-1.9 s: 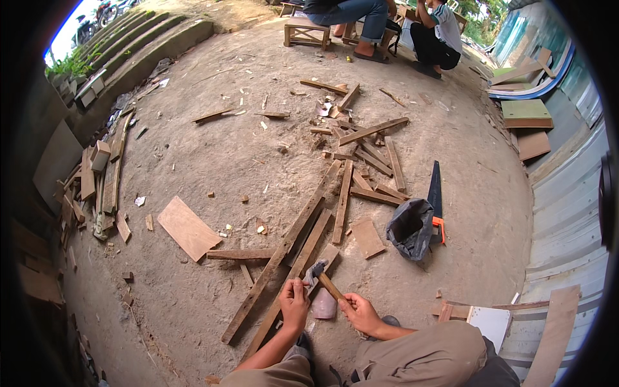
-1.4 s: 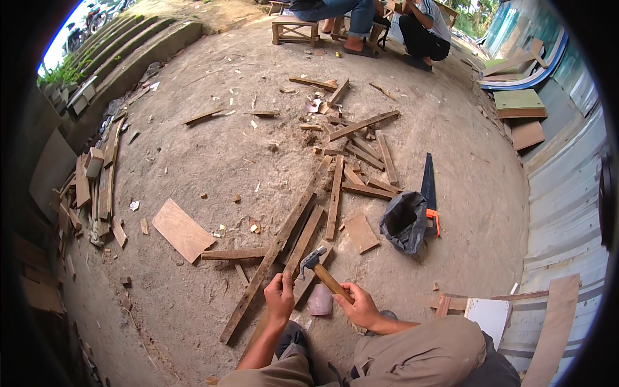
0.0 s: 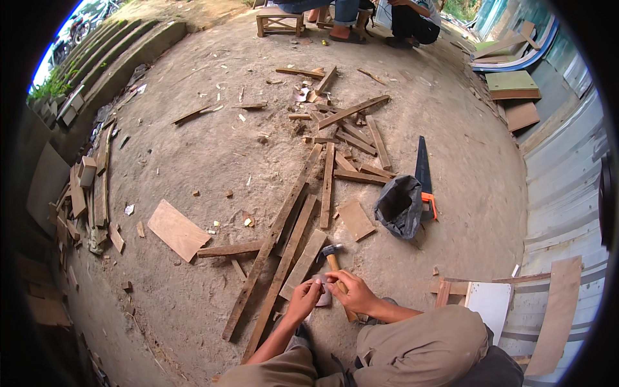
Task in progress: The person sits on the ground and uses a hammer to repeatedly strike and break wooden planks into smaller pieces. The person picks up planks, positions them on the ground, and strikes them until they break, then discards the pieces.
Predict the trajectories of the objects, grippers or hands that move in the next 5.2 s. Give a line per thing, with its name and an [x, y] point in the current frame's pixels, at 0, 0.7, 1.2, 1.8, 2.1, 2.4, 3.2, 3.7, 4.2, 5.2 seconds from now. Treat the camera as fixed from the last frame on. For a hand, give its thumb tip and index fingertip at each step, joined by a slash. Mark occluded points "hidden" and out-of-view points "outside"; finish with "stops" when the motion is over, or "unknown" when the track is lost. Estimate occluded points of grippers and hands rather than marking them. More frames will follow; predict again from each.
claw hammer with wooden handle: [337, 271] [337, 271] [336, 276] [345, 267] [362, 247] [376, 241] [361, 227] [352, 240] [383, 210] [371, 207]
long wooden plank with one dark face: [272, 244] [272, 244] [270, 239] [275, 236] [285, 229] [293, 230] [288, 230] [280, 235] [294, 238] [311, 233]
left hand: [319, 279]/[324, 290] [307, 274]/[310, 289] [269, 254]/[258, 244] [266, 257]/[261, 257] [276, 263]/[270, 262] [277, 264]/[265, 258] [279, 268]/[265, 266] [274, 271]/[262, 261] [277, 278]/[265, 268] [294, 283]/[280, 276]
right hand: [331, 286]/[332, 271] [390, 230]/[389, 226] [337, 298]/[348, 288] [344, 283]/[352, 279] [358, 266]/[353, 268] [378, 257]/[365, 258] [373, 253]/[370, 231] [370, 266]/[363, 242] [385, 231]/[386, 215] [364, 237]/[375, 216]

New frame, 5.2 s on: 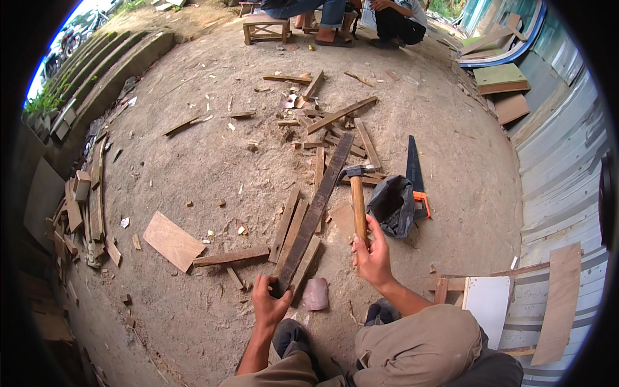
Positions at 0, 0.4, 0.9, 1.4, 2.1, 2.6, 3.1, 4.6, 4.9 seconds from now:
claw hammer with wooden handle: [359, 208] [363, 217] [371, 218] [371, 222] [369, 237] [381, 240] [392, 247] [416, 229] [384, 258]
long wooden plank with one dark face: [303, 237] [292, 243] [295, 229] [291, 211] [284, 218] [292, 222] [297, 228] [293, 249] [301, 256]
left hand: [290, 288]/[276, 282] [276, 285]/[266, 271] [273, 265]/[260, 259] [255, 246]/[245, 239] [252, 243]/[245, 233] [263, 247]/[254, 238] [266, 250]/[258, 241] [274, 274]/[263, 261] [310, 269]/[294, 245]
right hand: [356, 239]/[366, 217] [363, 232]/[359, 224] [382, 217]/[363, 240] [381, 225]/[358, 249] [377, 235]/[357, 258] [390, 235]/[372, 258] [400, 239]/[387, 263] [427, 223]/[428, 251] [393, 250]/[393, 275]

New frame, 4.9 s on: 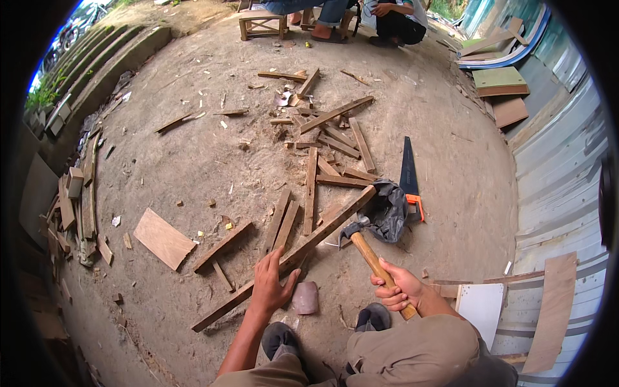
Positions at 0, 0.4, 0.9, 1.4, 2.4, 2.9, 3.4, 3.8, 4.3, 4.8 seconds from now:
claw hammer with wooden handle: [374, 264] [342, 287] [353, 262] stops
long wooden plank with one dark face: [290, 259] [283, 257] [283, 257] [283, 257] [278, 259] [232, 256] [223, 256] stops
long brown wooden plank with nail holes: [279, 248] [279, 248] [279, 248] [279, 248] [279, 248] [279, 248] [265, 284] [252, 271] [234, 247] [230, 256]
left hand: [298, 274]/[282, 250] [297, 292]/[300, 282] [304, 296]/[303, 293] [314, 301]/[312, 296] [263, 279]/[256, 267] [227, 279]/[219, 270] [269, 289]/[260, 281] [245, 275]/[251, 276] [243, 265]/[233, 251] [263, 298]/[259, 288]
right hand: [383, 257]/[383, 283] [348, 283]/[351, 305] [352, 277]/[356, 282] [338, 284]/[341, 274] [342, 284]/[345, 279] [344, 283]/[347, 279] [343, 285]/[346, 280] [344, 286]/[347, 281] [342, 283]/[344, 278] [358, 185]/[361, 178]

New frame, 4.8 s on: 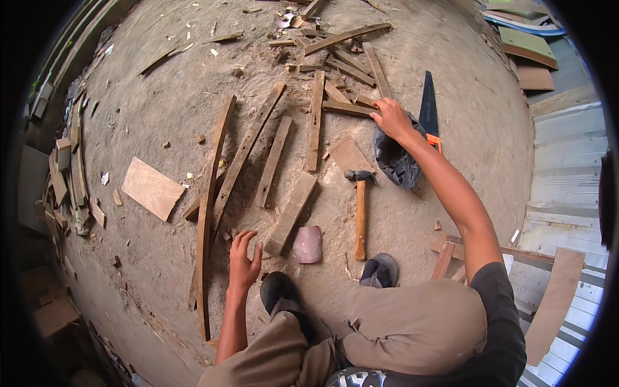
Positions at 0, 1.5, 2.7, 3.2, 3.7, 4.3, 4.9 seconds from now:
claw hammer with wooden handle: [361, 211] [361, 211] [363, 206] [311, 244] [305, 249] [315, 253] [318, 255]
short square wooden batten: [351, 109] [319, 196] [253, 233] [248, 233] [264, 231] [268, 238] [280, 227]
small angle-cut wood piece: hidden [268, 226] [234, 190] [242, 184] [257, 180] [254, 202] [193, 177]
left hand: [261, 246]/[256, 234] [272, 209]/[317, 219] [259, 244]/[269, 233] [231, 228]/[262, 228] [249, 228]/[271, 237] [276, 251]/[275, 239] [284, 257]/[272, 241]
right hand: [371, 117]/[375, 109] [315, 190]/[310, 192] [355, 215]/[364, 199] [314, 247]/[306, 256] [310, 249]/[304, 267] [317, 249]/[316, 270] [321, 250]/[323, 271]

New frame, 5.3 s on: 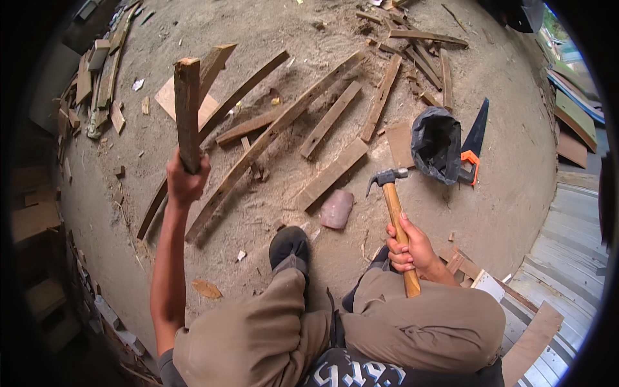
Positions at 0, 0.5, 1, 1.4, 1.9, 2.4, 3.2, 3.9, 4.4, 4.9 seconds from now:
claw hammer with wooden handle: [398, 221] [392, 200] [376, 219] [376, 219] [376, 219] [376, 219] [384, 196] [533, 110] [414, 145] [462, 116]
short square wooden batten: [189, 121] [321, 167] [322, 167] [326, 165] [318, 168] [319, 171] [319, 156] [299, 143] [275, 145] [293, 148]
small angle-cut wood piece: [214, 66] [292, 104] [355, 143] [361, 136] [354, 135] [355, 136] [352, 126] [340, 120] [314, 110] [335, 124]
left hand: [210, 157]/[204, 148] [310, 198]/[302, 184] [320, 204]/[315, 197] [331, 201]/[326, 195] [327, 202]/[322, 196] [328, 200]/[325, 197] [323, 191]/[316, 184] [291, 179]/[286, 165] [281, 183]/[276, 177] [292, 193]/[286, 189]
right hand: [402, 210]/[391, 233] [392, 211]/[393, 213] [389, 179]/[390, 171] [389, 178]/[391, 176] [408, 166]/[411, 164] [395, 179]/[401, 171] [378, 204]/[386, 202] [501, 154]/[471, 130] [415, 181]/[397, 185] [460, 176]/[423, 170]

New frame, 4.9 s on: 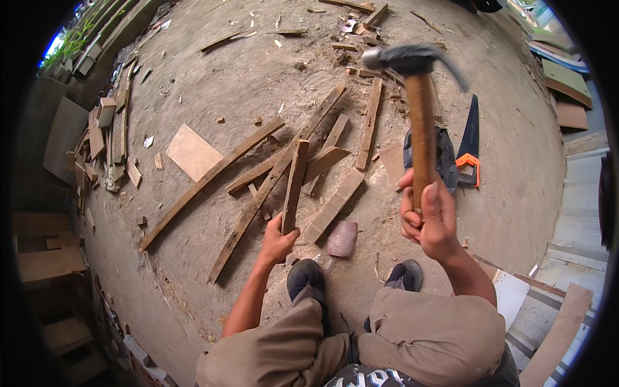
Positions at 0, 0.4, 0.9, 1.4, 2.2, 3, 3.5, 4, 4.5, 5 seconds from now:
claw hammer with wooden handle: [423, 131] [391, 200] [391, 196] [390, 205] [384, 202] [359, 219] [358, 238] [371, 231] [381, 244] [376, 265]
short square wooden batten: [294, 189] [300, 198] [293, 182] [295, 185] [257, 183] [272, 188] [299, 205] [325, 219] [330, 229] [334, 248]
small angle-cut wood piece: [326, 161] [331, 181] [327, 168] [328, 181] [289, 216] stops
left hand: [300, 229]/[294, 227] [284, 232]/[281, 217] [276, 214]/[275, 197] [282, 217]/[280, 210] [281, 220]/[271, 217] [260, 203]/[279, 200] [282, 217]/[297, 225] [306, 236]/[304, 251] [302, 254]/[294, 260] [312, 272]/[308, 276]
right hand: [434, 188]/[402, 190] [402, 215]/[390, 229] [411, 210]/[399, 225] [404, 209]/[392, 230] [386, 226]/[388, 233] [374, 237]/[365, 231] [386, 250]/[380, 229] [398, 239]/[391, 223] [407, 254]/[397, 245] [402, 274]/[395, 268]

